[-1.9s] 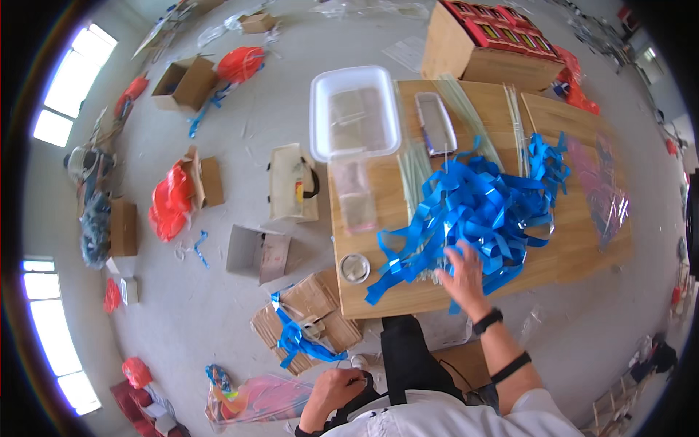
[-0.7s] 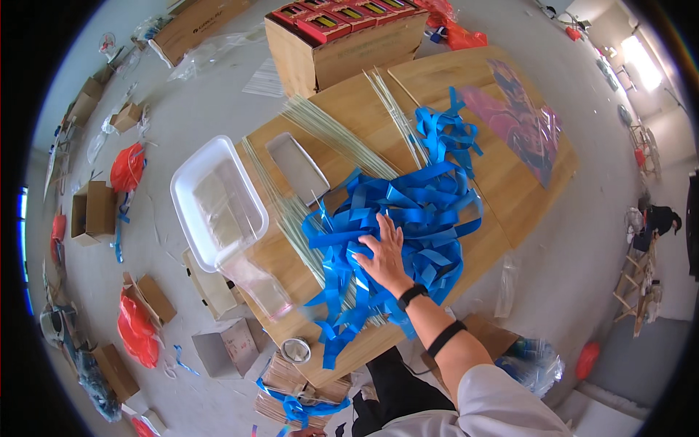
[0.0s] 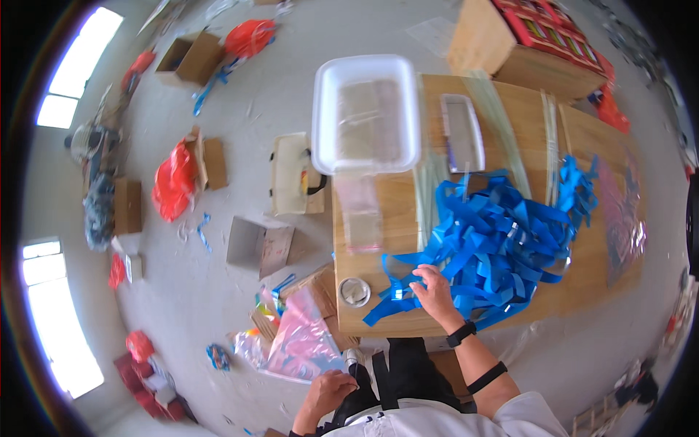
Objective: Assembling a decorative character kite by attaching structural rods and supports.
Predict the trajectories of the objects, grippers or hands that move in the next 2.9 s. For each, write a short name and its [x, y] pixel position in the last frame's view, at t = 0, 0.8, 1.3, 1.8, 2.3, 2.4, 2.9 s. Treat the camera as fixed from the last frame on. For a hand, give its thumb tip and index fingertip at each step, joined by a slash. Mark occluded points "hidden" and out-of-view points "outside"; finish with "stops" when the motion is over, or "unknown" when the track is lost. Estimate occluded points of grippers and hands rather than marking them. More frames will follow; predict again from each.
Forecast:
pink character kite with rods and rainbow streamers: [299, 339] [284, 355] [287, 403] outside outside outside outside
left hand: [353, 387]/[354, 384] [338, 381]/[336, 378] outside outside outside outside outside
right hand: [412, 286]/[416, 273] [377, 355]/[372, 341] [344, 436]/[342, 430] outside outside outside outside

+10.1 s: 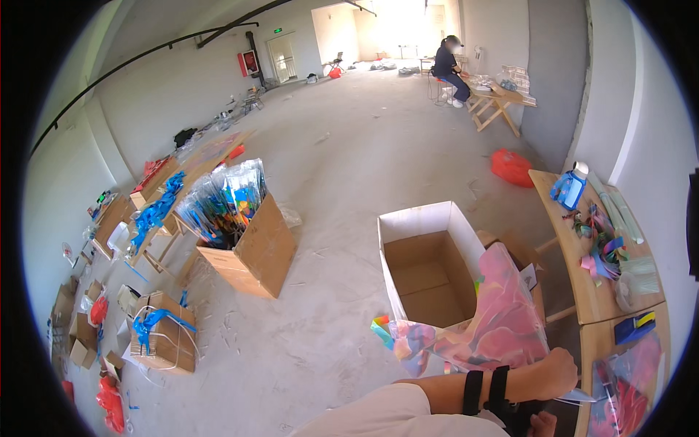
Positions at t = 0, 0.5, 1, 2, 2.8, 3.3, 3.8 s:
pink character kite with rods and rainbow streamers: [494, 326] [515, 321] [587, 363] [588, 410] [610, 419] [599, 424] [600, 422]
left hand: [550, 389]/[554, 385] [569, 394]/[576, 388] [598, 406]/[595, 404] [598, 399]/[604, 398] [650, 381]/[649, 385] [633, 387]/[631, 392] [591, 397]/[609, 398]
right hand: [538, 422]/[533, 419] [566, 415]/[573, 400] outside/[561, 433] outside outside outside outside

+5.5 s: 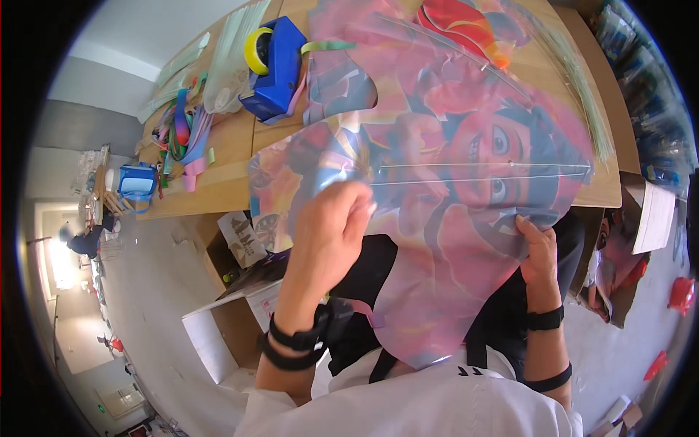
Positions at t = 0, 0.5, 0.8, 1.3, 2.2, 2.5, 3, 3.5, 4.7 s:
pink character kite with rods and rainbow streamers: [437, 180] [432, 178] [425, 185] [430, 171] [472, 152] [483, 157] [474, 150] [460, 150] [473, 161]
left hand: [370, 210]/[361, 200] [371, 184]/[371, 159] [370, 181]/[367, 165] [341, 185]/[338, 173] [535, 206]/[536, 182] [551, 195]/[558, 168] [548, 163]/[549, 159] [541, 165]/[541, 166] [553, 185]/[556, 185]
right hand: [518, 218]/[518, 217] [568, 216]/[576, 208] [474, 212]/[475, 175] [523, 208]/[530, 197] [527, 213]/[534, 227] [521, 223]/[524, 215] [568, 183]/[562, 173] [558, 177]/[550, 175] [560, 184]/[553, 190]

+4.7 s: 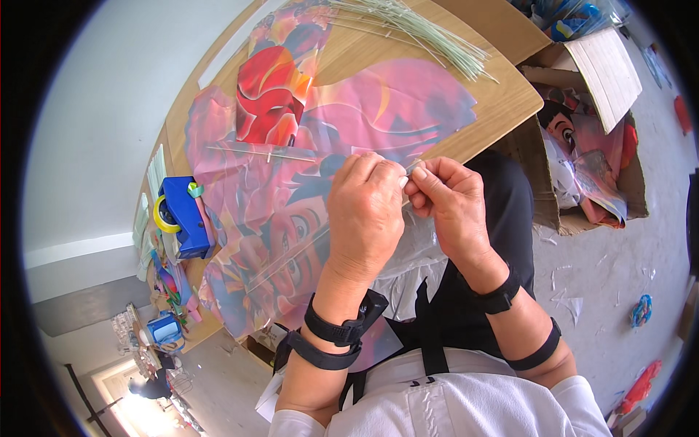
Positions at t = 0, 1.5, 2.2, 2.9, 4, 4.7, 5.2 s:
left hand: [397, 179]/[398, 178] [393, 185]/[392, 182] [380, 175]/[379, 173] [390, 186]/[389, 180] [372, 176]/[374, 175] [372, 174]/[372, 174] [373, 179]/[377, 178]
right hand: [415, 165]/[410, 177] [414, 181]/[422, 180] [403, 178]/[400, 182] [413, 173]/[398, 157] [401, 172]/[401, 179] [400, 164]/[392, 168] [399, 161]/[395, 171]

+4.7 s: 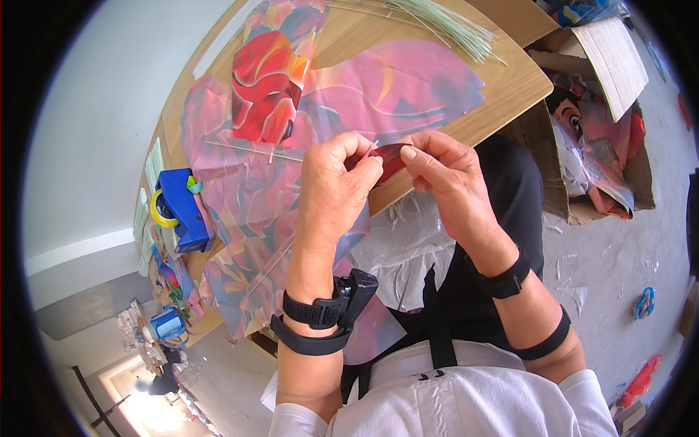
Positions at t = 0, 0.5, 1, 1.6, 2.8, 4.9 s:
left hand: [375, 159]/[375, 159] [377, 164]/[380, 163] [377, 160]/[380, 164] [387, 157]/[392, 162] [386, 156]/[392, 157] [379, 154]/[381, 154]
right hand: [405, 148]/[396, 152] [404, 144]/[399, 155] [405, 146]/[405, 152] [403, 174]/[411, 165] [403, 148]/[397, 146] [405, 150]/[399, 147]

